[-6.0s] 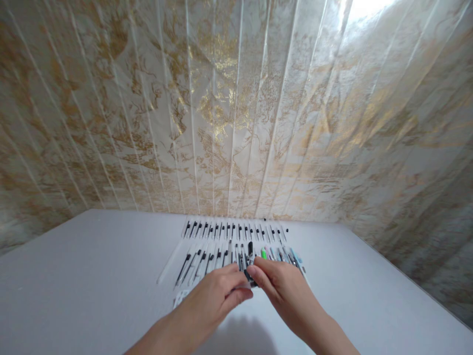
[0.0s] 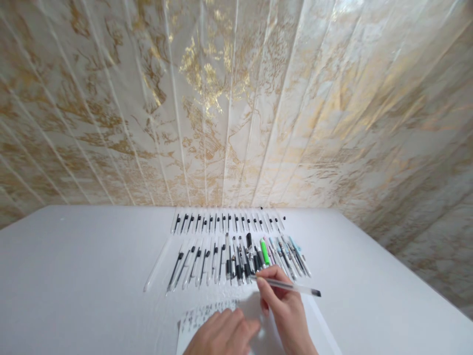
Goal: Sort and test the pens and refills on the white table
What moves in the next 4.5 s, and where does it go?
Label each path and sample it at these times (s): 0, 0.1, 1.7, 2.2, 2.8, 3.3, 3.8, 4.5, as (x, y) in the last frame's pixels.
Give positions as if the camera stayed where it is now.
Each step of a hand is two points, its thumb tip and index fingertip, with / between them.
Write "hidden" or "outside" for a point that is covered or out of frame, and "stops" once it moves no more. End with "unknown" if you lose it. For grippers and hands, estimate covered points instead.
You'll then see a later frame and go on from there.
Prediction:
clear pen with black end cap: (285, 286) (308, 281) (288, 212) (287, 213) (295, 219) stops
translucent pen barrel: (157, 264) (157, 264) (157, 264) (157, 264) (157, 264) (162, 248) (168, 251) (174, 256)
right hand: (259, 276)/(260, 281) (269, 274)/(263, 270) (290, 215)/(293, 218) (287, 219)/(290, 219) (303, 222)/(299, 220) (304, 229)/(294, 225) (260, 272)/(251, 253) (264, 268)/(254, 253)

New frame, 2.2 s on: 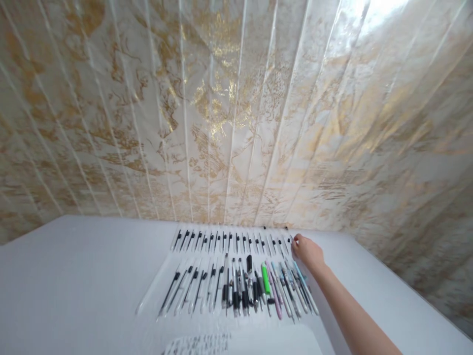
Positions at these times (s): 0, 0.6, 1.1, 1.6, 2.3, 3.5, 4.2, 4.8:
translucent pen barrel: (152, 287) (152, 287) (159, 268) (163, 273) (169, 278) (236, 308) (246, 312) (233, 328)
black ink refill: (169, 293) (169, 293) (169, 293) hidden hidden (213, 337) (279, 271) hidden
right hand: (292, 243)/(296, 243) (307, 249)/(304, 246) (305, 259)/(296, 252) (255, 306)/(247, 282) (260, 301)/(251, 283) (241, 293)/(239, 300) (316, 255)/(314, 266) (239, 335)/(236, 335)

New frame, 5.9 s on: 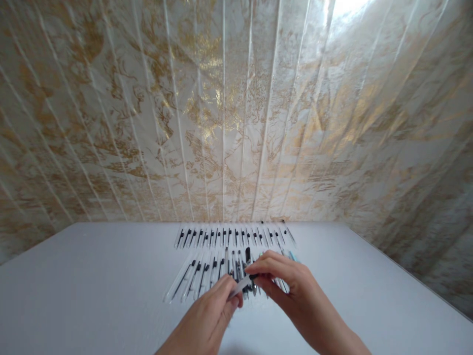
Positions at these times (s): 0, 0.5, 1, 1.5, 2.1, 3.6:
translucent pen barrel: (239, 287) (240, 293) (239, 293) (237, 290) (238, 296) (239, 297)
left hand: (239, 295)/(240, 312) (239, 302)/(240, 321) (235, 303)/(239, 322) (234, 299)/(236, 319) (232, 304)/(237, 320) (234, 304)/(238, 320)
right hand: (256, 278)/(245, 280) (252, 286)/(250, 289) (248, 278)/(261, 299) (246, 280)/(256, 297) (247, 283)/(258, 296) (247, 285)/(259, 303)

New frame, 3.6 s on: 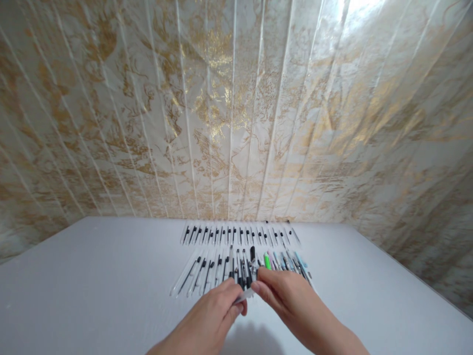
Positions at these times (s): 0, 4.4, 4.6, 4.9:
translucent pen barrel: (245, 295) hidden (293, 235) (298, 231)

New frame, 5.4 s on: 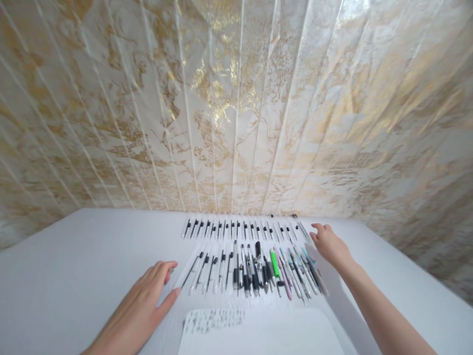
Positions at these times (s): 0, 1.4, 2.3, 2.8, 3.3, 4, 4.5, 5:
translucent pen barrel: (183, 270) (176, 270) (227, 278) (231, 283) (239, 276) (269, 243) (265, 248) (247, 258)
black ink refill: (190, 271) (176, 275) (276, 248) (265, 259) hidden hidden hidden hidden
left hand: (177, 285)/(177, 273) (167, 279)/(162, 288) (229, 295)/(231, 305) (236, 298)/(228, 321) (227, 308)/(224, 292) (189, 255)/(196, 255) (195, 259)/(197, 262) unknown
right hand: (312, 231)/(311, 227) (260, 275)/(248, 269) (317, 228)/(302, 239) (298, 235)/(286, 248) (242, 274)/(241, 288) (277, 249)/(258, 246) (265, 253)/(265, 262) (251, 268)/(259, 277)

